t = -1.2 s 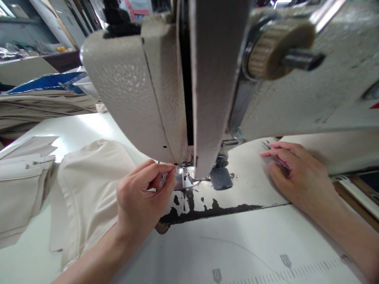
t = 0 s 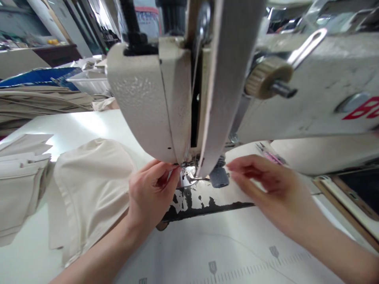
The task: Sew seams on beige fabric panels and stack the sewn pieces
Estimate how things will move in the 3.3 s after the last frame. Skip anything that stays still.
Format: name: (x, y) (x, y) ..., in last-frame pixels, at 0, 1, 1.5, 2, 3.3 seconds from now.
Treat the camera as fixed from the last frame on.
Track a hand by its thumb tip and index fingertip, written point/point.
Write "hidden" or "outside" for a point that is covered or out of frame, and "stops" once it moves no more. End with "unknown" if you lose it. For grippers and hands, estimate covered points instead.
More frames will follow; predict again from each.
left hand: (175, 169)/(175, 176) (202, 235)/(218, 218) (173, 172)/(179, 178) (172, 173)/(176, 179) (172, 174)/(172, 186)
right hand: (234, 173)/(229, 170) (218, 221)/(219, 235) (204, 170)/(207, 180) (213, 170)/(217, 179) (213, 172)/(220, 184)

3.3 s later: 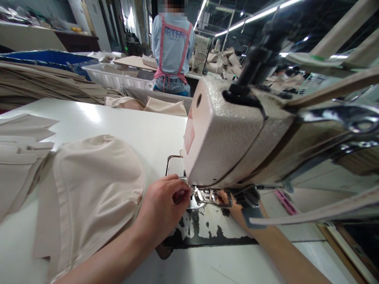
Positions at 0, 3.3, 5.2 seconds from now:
right hand: (220, 195)/(226, 210) (205, 192)/(205, 191) (214, 199)/(208, 200)

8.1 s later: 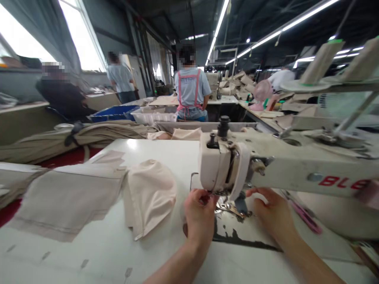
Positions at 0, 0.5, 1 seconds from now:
left hand: (212, 200)/(214, 201) (221, 230)/(219, 232) (228, 260)/(231, 261)

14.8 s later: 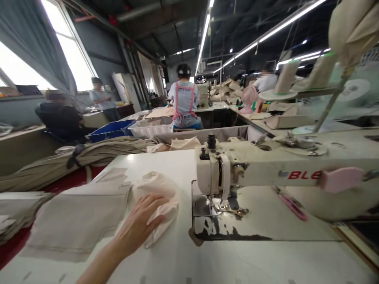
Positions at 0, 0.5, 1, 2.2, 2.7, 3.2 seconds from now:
beige curved sewn fabric piece: (155, 201) (187, 213) (193, 218) (190, 252) (192, 243) (192, 258)
left hand: (166, 212)/(171, 200) (193, 226)/(202, 227) (204, 241)/(211, 236) (173, 223)/(171, 240) (178, 276)/(176, 271) (166, 247)/(170, 227)

